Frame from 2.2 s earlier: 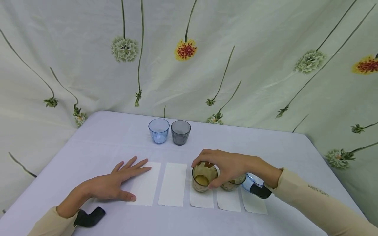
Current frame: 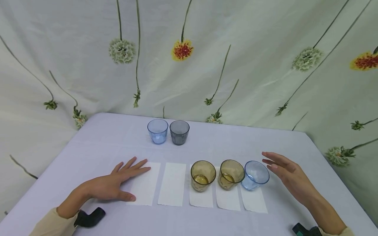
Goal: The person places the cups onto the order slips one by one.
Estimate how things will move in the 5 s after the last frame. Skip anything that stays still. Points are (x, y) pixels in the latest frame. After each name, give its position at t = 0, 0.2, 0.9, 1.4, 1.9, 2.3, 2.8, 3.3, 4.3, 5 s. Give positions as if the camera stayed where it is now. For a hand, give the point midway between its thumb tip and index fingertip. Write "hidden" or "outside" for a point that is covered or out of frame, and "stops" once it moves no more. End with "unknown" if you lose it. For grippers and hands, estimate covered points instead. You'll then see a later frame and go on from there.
right hand: (261, 159) (259, 161) (257, 167) (255, 168) stops

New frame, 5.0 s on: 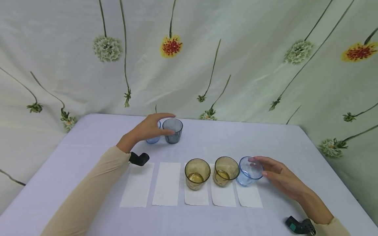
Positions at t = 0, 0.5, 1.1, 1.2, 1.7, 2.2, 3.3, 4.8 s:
gray glass cup: (172, 131) (172, 131) (173, 131) (173, 131) (172, 131) (171, 132) (171, 141) (166, 156)
left hand: (167, 125) (169, 125) (169, 126) (168, 126) (168, 127) (168, 128) (170, 137) (168, 156)

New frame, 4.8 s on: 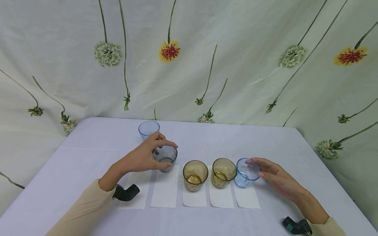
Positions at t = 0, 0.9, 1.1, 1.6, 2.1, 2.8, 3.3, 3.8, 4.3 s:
gray glass cup: (165, 158) (165, 168) (166, 169) (166, 172) stops
left hand: (167, 157) (168, 167) (169, 169) (169, 172) stops

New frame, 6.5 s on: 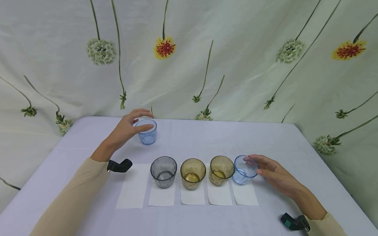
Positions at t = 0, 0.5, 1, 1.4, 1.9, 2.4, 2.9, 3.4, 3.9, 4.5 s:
light blue glass cup: (146, 132) (146, 132) (146, 132) (147, 132) (147, 132) (147, 132) (145, 131) (140, 133) (138, 137) (133, 150)
left hand: (146, 122) (143, 121) (145, 123) (145, 124) (145, 124) (146, 125) (145, 125) (142, 126) (139, 132) (136, 146)

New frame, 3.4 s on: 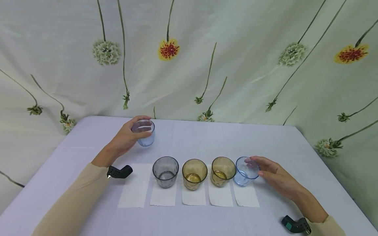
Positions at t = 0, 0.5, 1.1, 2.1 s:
light blue glass cup: (144, 132) (142, 137) (137, 149) hidden
left hand: (144, 127) (142, 132) (139, 146) unknown

